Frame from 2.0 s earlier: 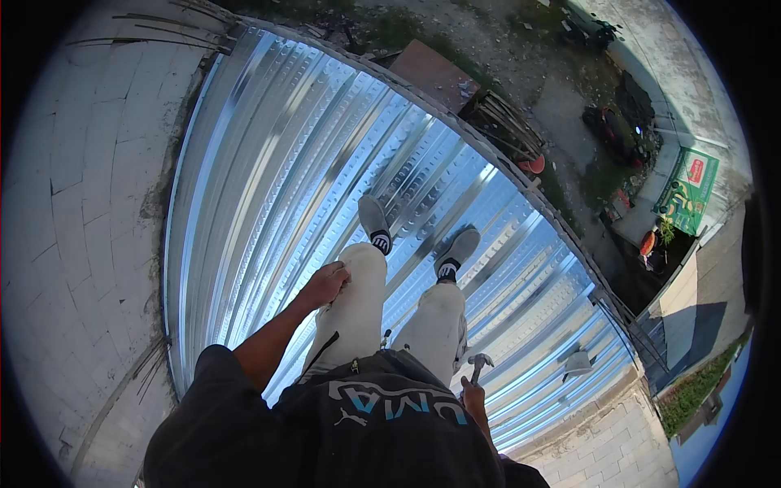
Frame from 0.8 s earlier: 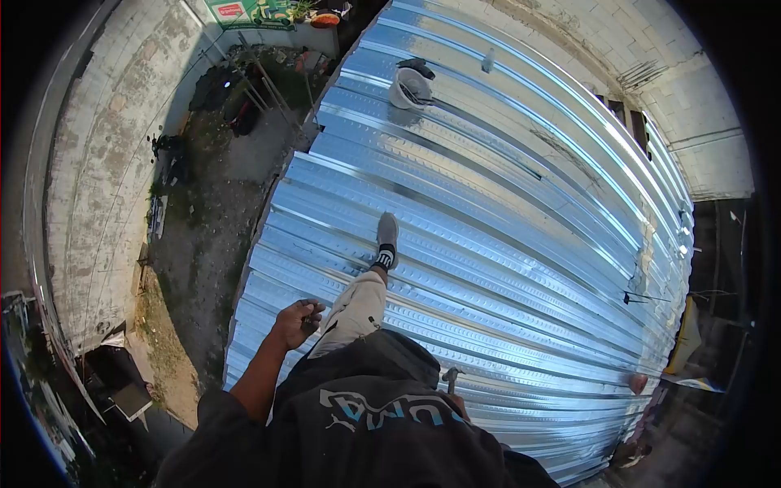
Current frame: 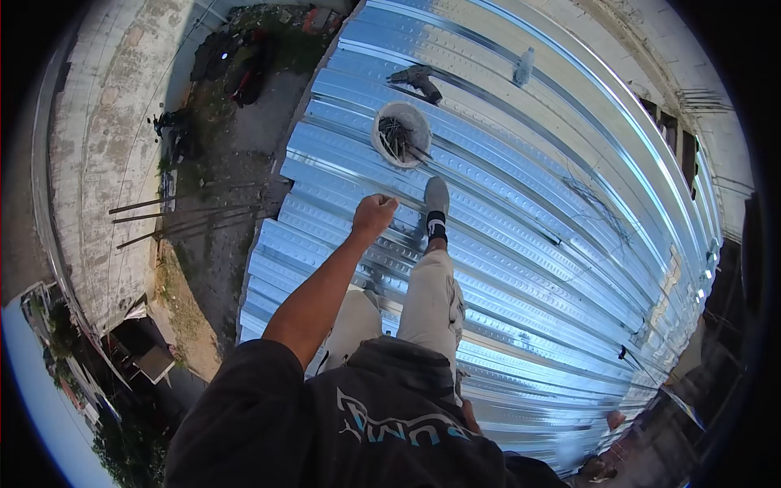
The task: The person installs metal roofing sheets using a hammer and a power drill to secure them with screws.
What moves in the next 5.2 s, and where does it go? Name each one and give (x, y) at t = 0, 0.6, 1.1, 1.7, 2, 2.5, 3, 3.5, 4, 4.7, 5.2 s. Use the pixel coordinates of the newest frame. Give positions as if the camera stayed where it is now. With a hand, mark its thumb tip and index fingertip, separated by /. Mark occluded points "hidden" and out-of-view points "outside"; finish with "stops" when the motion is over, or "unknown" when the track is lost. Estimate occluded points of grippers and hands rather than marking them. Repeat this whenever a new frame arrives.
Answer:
claw hammer with wooden handle: (459, 388) (515, 254) (518, 272) (518, 252) (529, 240) (540, 219) (527, 275) (529, 284) (586, 274) (670, 178) (683, 163)
handful of dark screws and nails: hidden hidden hidden hidden (403, 131) (424, 193) (376, 329) (363, 327) (537, 331) (628, 174) (651, 111)
left hand: (398, 200)/(393, 209) (393, 127)/(387, 125) (387, 123)/(380, 122) (405, 128)/(400, 138) (406, 127)/(410, 138) (416, 178)/(421, 189) (369, 312)/(378, 317) (356, 311)/(365, 312) (549, 335)/(533, 343) (630, 162)/(633, 172) (649, 99)/(656, 111)
right hand: (451, 402)/(451, 397) (506, 249)/(512, 255) (508, 272)/(514, 276) (509, 253)/(516, 257) (517, 238)/(524, 243) (519, 207)/(530, 220) (515, 273)/(525, 284) (515, 286)/(521, 295) (564, 328)/(565, 310) (665, 192)/(663, 194) (681, 164)/(677, 168)

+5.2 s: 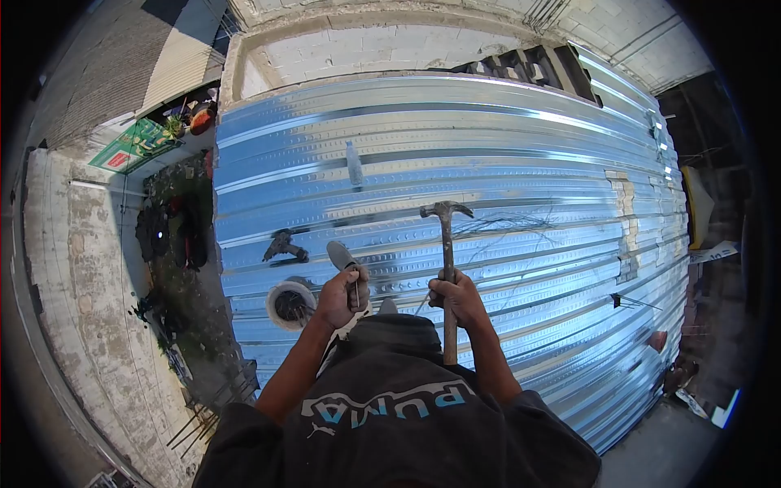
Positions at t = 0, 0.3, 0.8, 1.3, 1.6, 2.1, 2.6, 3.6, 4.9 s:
claw hammer with wooden handle: (448, 266) (429, 213) (384, 115) (400, 94) (407, 94) (359, 54) (346, 25) (316, 26) (289, 20)
handful of dark screws and nails: (354, 290) (360, 223) (368, 137) hidden hidden hidden hidden hidden (233, 143)
left hand: (353, 270)/(364, 278) (363, 204)/(371, 225) (373, 136)/(367, 148) (258, 140)/(263, 149) (272, 208)/(267, 211) (226, 138)/(235, 140) (277, 129)/(285, 127) (278, 158)/(282, 154) (229, 145)/(234, 142)
right hand: (435, 282)/(440, 281) (414, 224)/(421, 224) (372, 126)/(380, 130) (391, 98)/(395, 104) (403, 101)/(404, 103) (361, 61)/(363, 62) (349, 29)/(352, 29) (326, 27)/(326, 24) (292, 22)/(297, 18)

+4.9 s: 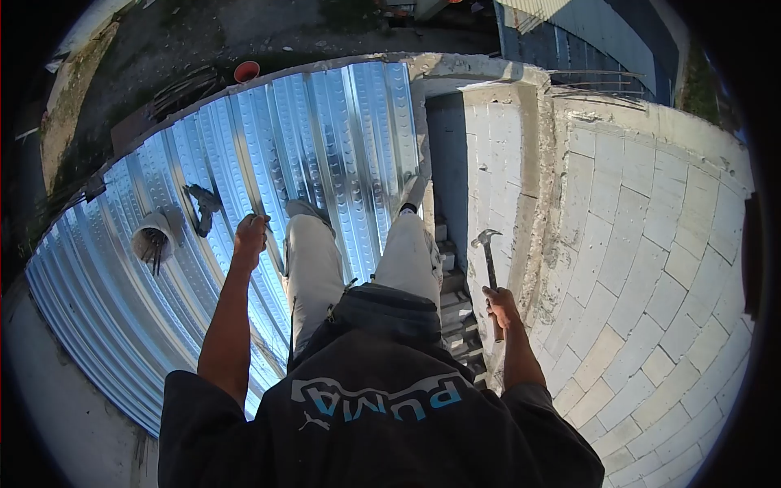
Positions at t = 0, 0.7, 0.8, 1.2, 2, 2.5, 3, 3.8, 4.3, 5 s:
claw hammer with wooden handle: (492, 279) (425, 198) (420, 197) (428, 199) (423, 127) (426, 122) (427, 116) (423, 125) (439, 117) (431, 129)
handful of dark screws and nails: (265, 224) (399, 133) (403, 123) (404, 117) (407, 119) (408, 119) (408, 119) hidden hidden hidden
left hand: (262, 219)/(269, 220) (403, 132)/(403, 131) (407, 122)/(407, 121) (406, 115)/(406, 112) (407, 117)/(405, 115) (408, 117)/(407, 115) (408, 117)/(405, 115) (411, 173)/(409, 160) stops
right hand: (483, 287)/(487, 295) (432, 218)/(435, 218) (427, 221)/(431, 222) (431, 215)/(434, 218) (432, 146)/(439, 145) (434, 142)/(441, 142) (432, 137)/(441, 137) (429, 144)/(436, 143) (431, 136)/(436, 134) (433, 153)/(439, 152)

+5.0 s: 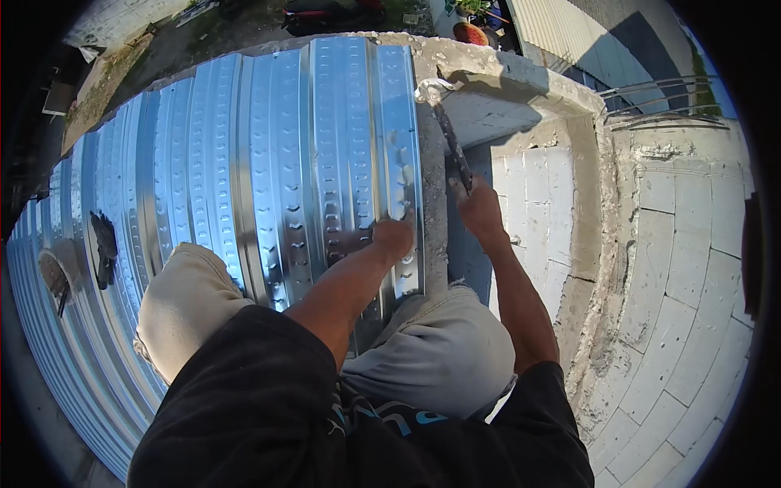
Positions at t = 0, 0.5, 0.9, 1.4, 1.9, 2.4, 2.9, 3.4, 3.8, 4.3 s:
claw hammer with wooden handle: (450, 140) (446, 146) (469, 218) (512, 425) outside outside outside (460, 447) (459, 405) (436, 384)
handful of dark screws and nails: hidden hidden hidden hidden outside (430, 456) (412, 398) (398, 354) (411, 339) (411, 342)
left hand: (404, 241)/(408, 217) (402, 237)/(408, 212) (412, 234)/(408, 238) (493, 378)/(502, 390) outside (351, 486)/(353, 484) (333, 438)/(332, 441) (406, 355)/(404, 351) (415, 339)/(413, 333) (415, 341)/(413, 334)
right hand: (453, 192)/(465, 192) (446, 184)/(457, 183) (452, 255)/(459, 261) (486, 446)/(484, 444) outside outside outside (451, 468)/(452, 467) (454, 430)/(461, 422) (448, 405)/(459, 400)

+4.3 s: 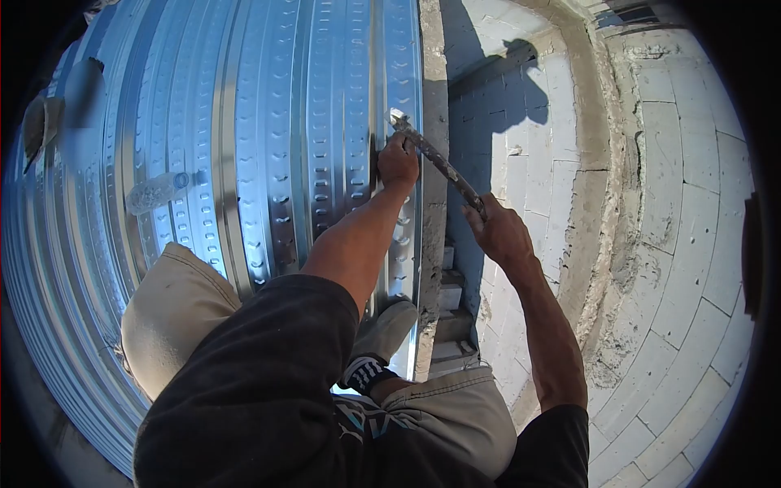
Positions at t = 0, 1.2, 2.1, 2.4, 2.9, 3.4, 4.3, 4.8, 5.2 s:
claw hammer with wooden handle: (444, 168) (480, 135) (472, 151) (466, 107) (488, 139) (447, 181) (353, 457) hidden (35, 341)
left hand: (411, 140)/(408, 136) (411, 153)/(400, 139) (407, 251)/(410, 219) (403, 250)/(409, 218) (402, 254)/(408, 218) (406, 251)/(412, 219) (362, 479)/outside unknown
right hand: (466, 210)/(482, 208) (469, 198)/(485, 191) (463, 199)/(480, 193) (465, 187)/(477, 194) (460, 199)/(472, 199) (456, 219)/(472, 222) outside unknown

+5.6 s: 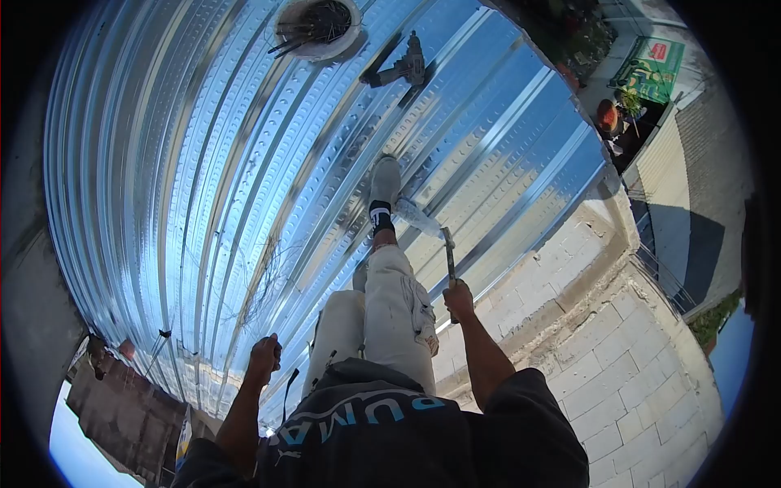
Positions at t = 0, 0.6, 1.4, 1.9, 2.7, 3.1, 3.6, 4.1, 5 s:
claw hammer with wooden handle: (451, 271) (341, 147) (320, 112) (318, 112) (318, 112) (318, 112) (318, 112) (318, 112) hidden
dark cordless power drill: (405, 67) (405, 67) (405, 67) (405, 67) (405, 67) (405, 67) (404, 65) (410, 49) (79, 141)
handful of dark screws and nails: (276, 354) (218, 289) (243, 286) hidden hidden (266, 176) (308, 230) (227, 306) (156, 355)
left hand: (273, 335)/(277, 350) (212, 266)/(215, 279) (236, 281)/(243, 296) (261, 285)/(273, 302) (246, 229)/(255, 241) (262, 158)/(274, 168) (306, 213)/(310, 228) (216, 294)/(226, 290) (151, 357)/(155, 348)
right hand: (448, 288)/(451, 285) (336, 168)/(346, 158) (319, 130)/(323, 114) (386, 122)/(391, 119) (369, 148)/(373, 148) (381, 122)/(385, 125) (387, 65)/(387, 74) (414, 66)/(420, 67) (82, 167)/(90, 156)

